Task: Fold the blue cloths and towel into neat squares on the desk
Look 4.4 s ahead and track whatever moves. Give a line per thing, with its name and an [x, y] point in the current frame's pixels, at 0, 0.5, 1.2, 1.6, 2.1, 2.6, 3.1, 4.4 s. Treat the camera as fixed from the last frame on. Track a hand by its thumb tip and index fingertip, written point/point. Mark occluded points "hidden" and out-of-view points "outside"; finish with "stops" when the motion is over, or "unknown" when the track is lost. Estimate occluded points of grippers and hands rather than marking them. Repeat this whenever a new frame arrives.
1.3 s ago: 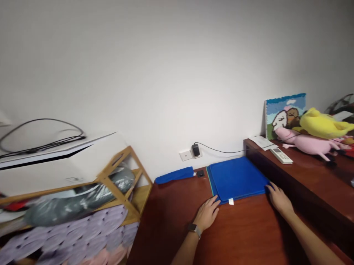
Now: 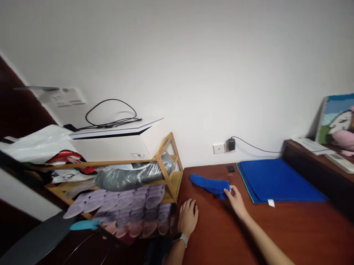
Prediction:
blue towel with white tag: [211, 185] outside outside hidden hidden hidden hidden outside
left hand: [194, 205]/[196, 199] outside/[254, 262] outside outside outside/[230, 254] outside outside [168, 196]/[173, 194]
right hand: [225, 187]/[226, 189] [270, 264]/[258, 247] outside outside outside outside outside outside

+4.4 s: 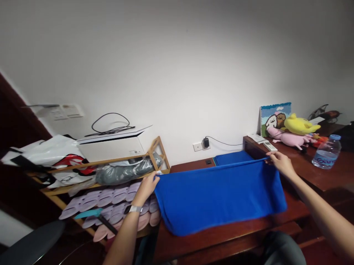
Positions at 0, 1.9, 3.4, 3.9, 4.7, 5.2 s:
blue towel with white tag: [220, 197] [217, 213] [219, 210] [222, 212] stops
left hand: [157, 176]/[160, 176] [160, 241]/[165, 238] [181, 198]/[180, 190] stops
right hand: [267, 153]/[265, 154] [287, 213]/[286, 211] [251, 184]/[251, 177] [249, 181]/[249, 176] [249, 185]/[249, 178] [256, 183]/[257, 178]

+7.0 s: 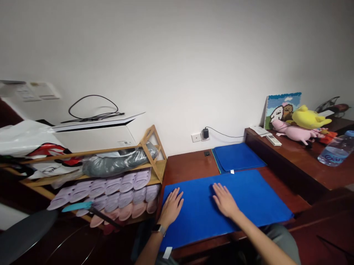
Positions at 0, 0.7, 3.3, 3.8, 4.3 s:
left hand: [181, 199]/[183, 191] [183, 210]/[184, 198] unknown
right hand: [213, 196]/[212, 186] [252, 197]/[250, 187] [269, 191]/[267, 189] [269, 190]/[267, 188] [263, 189]/[262, 187]

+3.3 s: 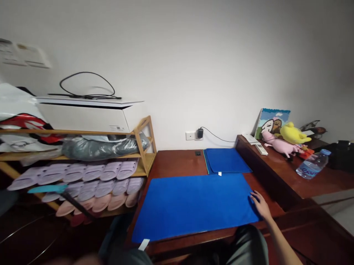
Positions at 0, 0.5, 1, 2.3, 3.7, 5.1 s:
blue towel with white tag: [198, 206] [198, 206] [198, 206] [198, 206] [199, 204] [172, 217]
right hand: [252, 197]/[250, 195] [252, 195]/[250, 194] [246, 194]/[246, 193] [240, 182]/[241, 176] [243, 176]/[241, 176] [152, 184]/[151, 186]

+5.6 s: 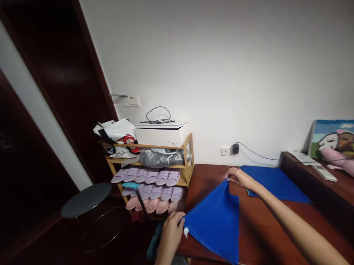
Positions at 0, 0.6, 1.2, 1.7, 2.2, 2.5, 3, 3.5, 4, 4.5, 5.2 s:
blue towel with white tag: [218, 221] [253, 209] [269, 212] [264, 204] [273, 210] [251, 220] [238, 225] [230, 226] [234, 229] [240, 233] [241, 227]
left hand: [182, 218]/[186, 216] [210, 182]/[208, 179] [221, 187]/[219, 189] [221, 179]/[220, 180] [217, 181]/[217, 183] [214, 173]/[214, 172] [231, 205]/[233, 199] [221, 223]/[216, 211] [226, 207]/[225, 197] [224, 210]/[222, 200] [228, 204]/[226, 194]
right hand: [226, 178]/[225, 179] [285, 183]/[283, 183] [325, 195]/[322, 196] [316, 193]/[312, 192] [346, 196]/[343, 196] [278, 177]/[275, 178] [244, 217]/[247, 209] [237, 216]/[232, 203] [254, 219]/[259, 210] [255, 208]/[255, 199] [256, 202]/[256, 195]

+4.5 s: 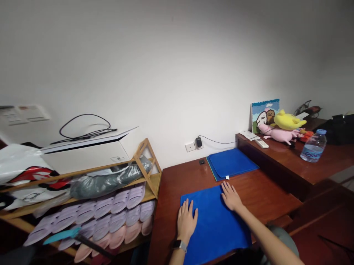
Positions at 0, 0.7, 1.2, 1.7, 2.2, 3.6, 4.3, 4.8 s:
left hand: [196, 209]/[193, 200] [199, 201]/[196, 192] [223, 190]/[221, 184] [191, 197]/[186, 190] [194, 195]/[192, 187] [193, 197]/[191, 189] [195, 213]/[188, 204] [191, 214]/[186, 204]
right hand: [222, 194]/[222, 185] [222, 188]/[222, 181] [223, 189]/[223, 181] [223, 188]/[224, 181] [224, 188]/[223, 180] [229, 202]/[228, 192] [230, 203]/[229, 193] [238, 215]/[235, 202]

